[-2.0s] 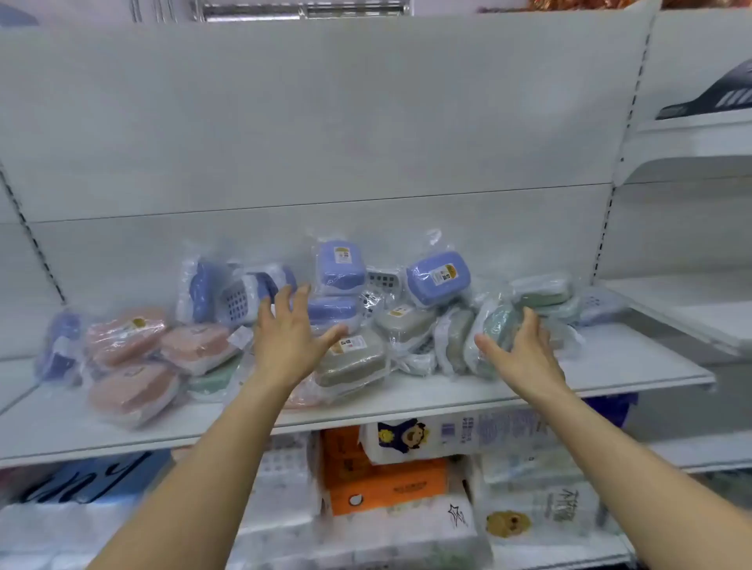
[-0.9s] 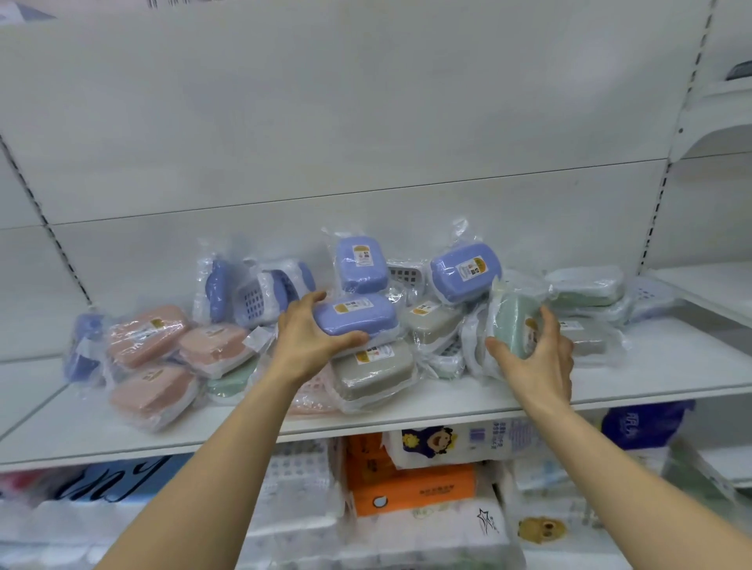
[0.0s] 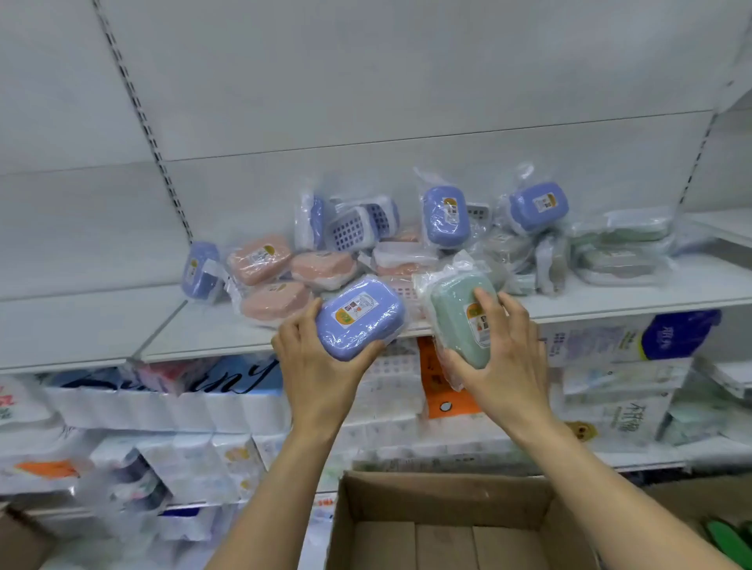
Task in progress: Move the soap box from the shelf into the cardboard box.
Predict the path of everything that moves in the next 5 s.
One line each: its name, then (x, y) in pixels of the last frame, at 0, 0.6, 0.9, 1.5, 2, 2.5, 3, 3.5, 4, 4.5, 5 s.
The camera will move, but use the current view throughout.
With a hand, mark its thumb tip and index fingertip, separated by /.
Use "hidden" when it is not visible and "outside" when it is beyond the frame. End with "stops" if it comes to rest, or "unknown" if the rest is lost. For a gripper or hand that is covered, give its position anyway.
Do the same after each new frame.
blue soap box in plastic wrap: (360, 317) (36, 501) outside outside outside outside outside stops
green soap box in plastic wrap: (463, 315) (162, 447) outside outside outside outside outside stops
left hand: (382, 343)/(323, 300) (67, 515)/outside outside outside outside outside outside outside (64, 445)/(87, 383) (340, 344)/(348, 307) (514, 281)/(509, 249)
right hand: (444, 351)/(480, 289) (149, 491)/(174, 414) outside/(1, 463) outside outside outside outside outside (130, 467)/(158, 415) (383, 359)/(404, 324) (578, 295)/(585, 268)

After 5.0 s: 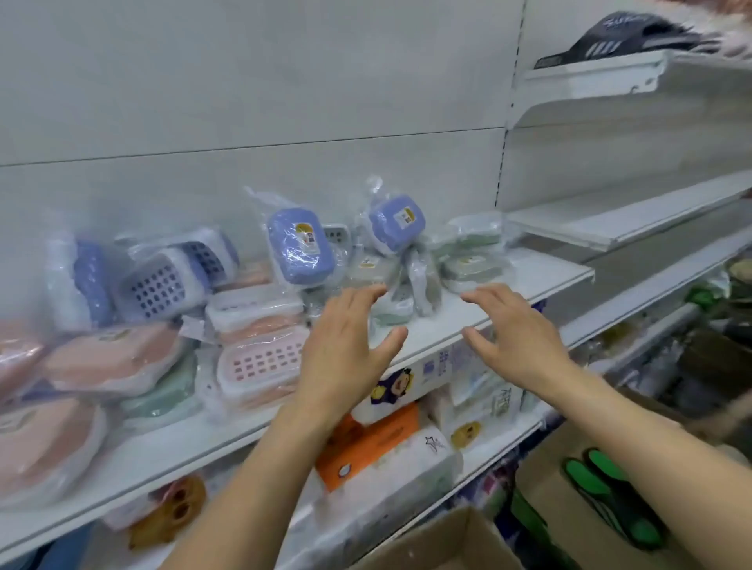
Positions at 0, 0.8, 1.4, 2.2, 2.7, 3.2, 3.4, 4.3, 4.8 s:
blue soap box in plastic wrap: (396, 222) (408, 217) (445, 210) hidden hidden hidden hidden hidden hidden
green soap box in plastic wrap: (472, 230) (484, 223) (546, 204) hidden hidden hidden hidden hidden hidden
left hand: (403, 327)/(386, 286) (408, 247)/(387, 198) (448, 243)/(394, 194) unknown
right hand: (466, 324)/(464, 291) (484, 244)/(489, 205) (512, 227)/(533, 182) unknown

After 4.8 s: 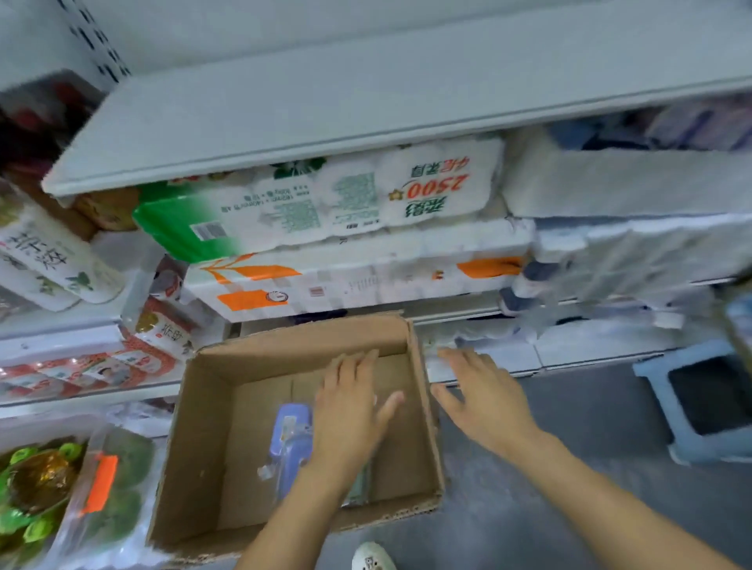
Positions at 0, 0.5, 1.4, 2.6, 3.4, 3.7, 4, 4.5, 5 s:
green and white soap box in plastic wrap: hidden hidden hidden outside outside outside outside outside (749, 335)
green soap box with white slotted base: hidden hidden hidden outside outside outside outside outside (732, 265)
left hand: (400, 387)/(374, 351) outside outside outside outside outside outside outside (745, 353)/(736, 353)
right hand: (432, 379)/(438, 345) outside outside outside outside outside outside outside outside/(728, 192)

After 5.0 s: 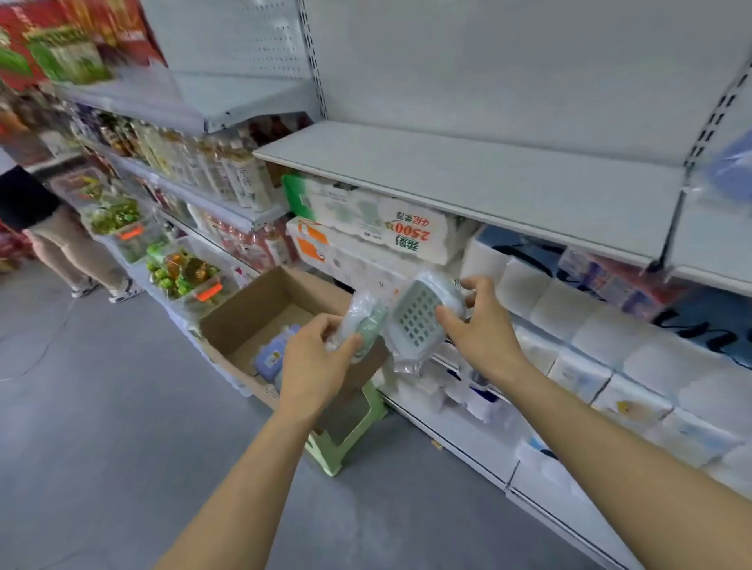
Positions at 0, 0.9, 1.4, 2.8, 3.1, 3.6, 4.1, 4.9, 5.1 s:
green and white soap box in plastic wrap: (362, 326) (298, 310) (297, 314) hidden hidden hidden hidden hidden hidden
green soap box with white slotted base: (421, 315) (329, 315) (327, 328) hidden hidden hidden hidden hidden hidden
left hand: (359, 336)/(353, 330) (284, 297)/(282, 295) (298, 315)/(301, 305) unknown
right hand: (438, 305)/(460, 281) (310, 303)/(321, 291) (307, 317)/(321, 304) unknown

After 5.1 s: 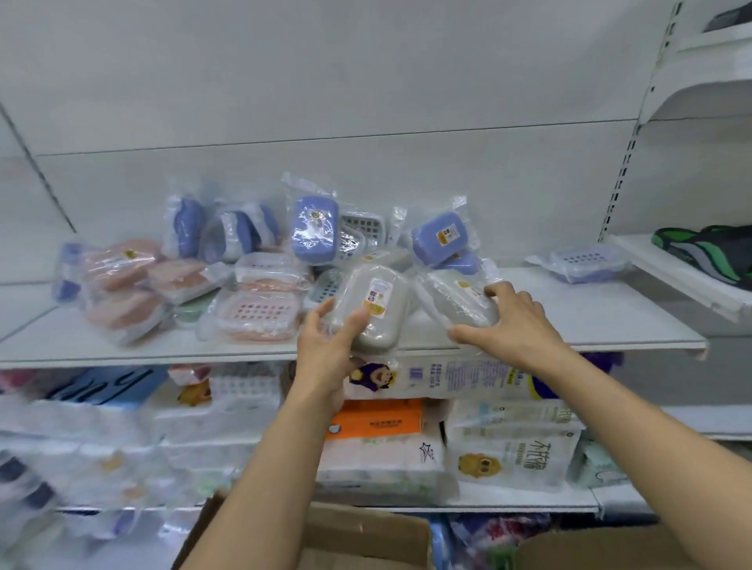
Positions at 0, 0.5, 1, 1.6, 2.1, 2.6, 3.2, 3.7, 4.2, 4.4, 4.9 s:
grey soap box in plastic wrap: (371, 306) (16, 445) outside outside outside outside outside outside outside outside hidden
grey soap box in plastic wrap: (455, 301) (32, 448) outside outside outside outside outside outside outside hidden hidden
left hand: (366, 312)/(340, 299) outside outside outside outside outside outside outside outside outside outside
right hand: (450, 332)/(482, 289) outside/(138, 407) outside outside outside outside outside outside outside outside outside

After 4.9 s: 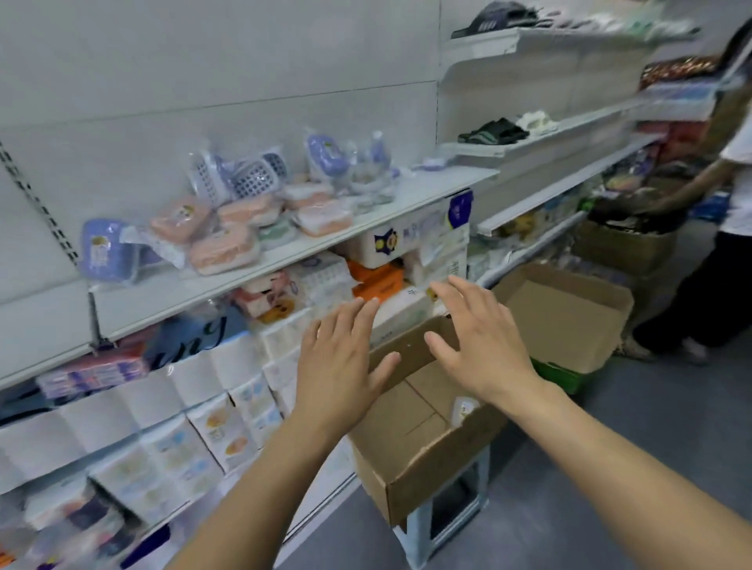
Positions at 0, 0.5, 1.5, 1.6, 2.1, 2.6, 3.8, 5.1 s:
blue soap box in plastic wrap: (378, 153) (378, 153) (380, 155) (376, 158) (386, 150) (390, 188) outside outside
blue soap box with white slotted base: (431, 165) (431, 165) (444, 150) (438, 155) (430, 156) (432, 166) outside outside
left hand: (397, 347)/(372, 303) (446, 221)/(430, 193) (398, 161)/(378, 136) (396, 166)/(373, 139) (401, 160)/(380, 133) (423, 192)/(381, 162) outside outside
right hand: (426, 331)/(434, 278) (474, 216)/(480, 184) (443, 164)/(442, 150) (442, 167)/(437, 151) (434, 154)/(435, 157) (444, 164)/(446, 171) outside/(29, 429) outside

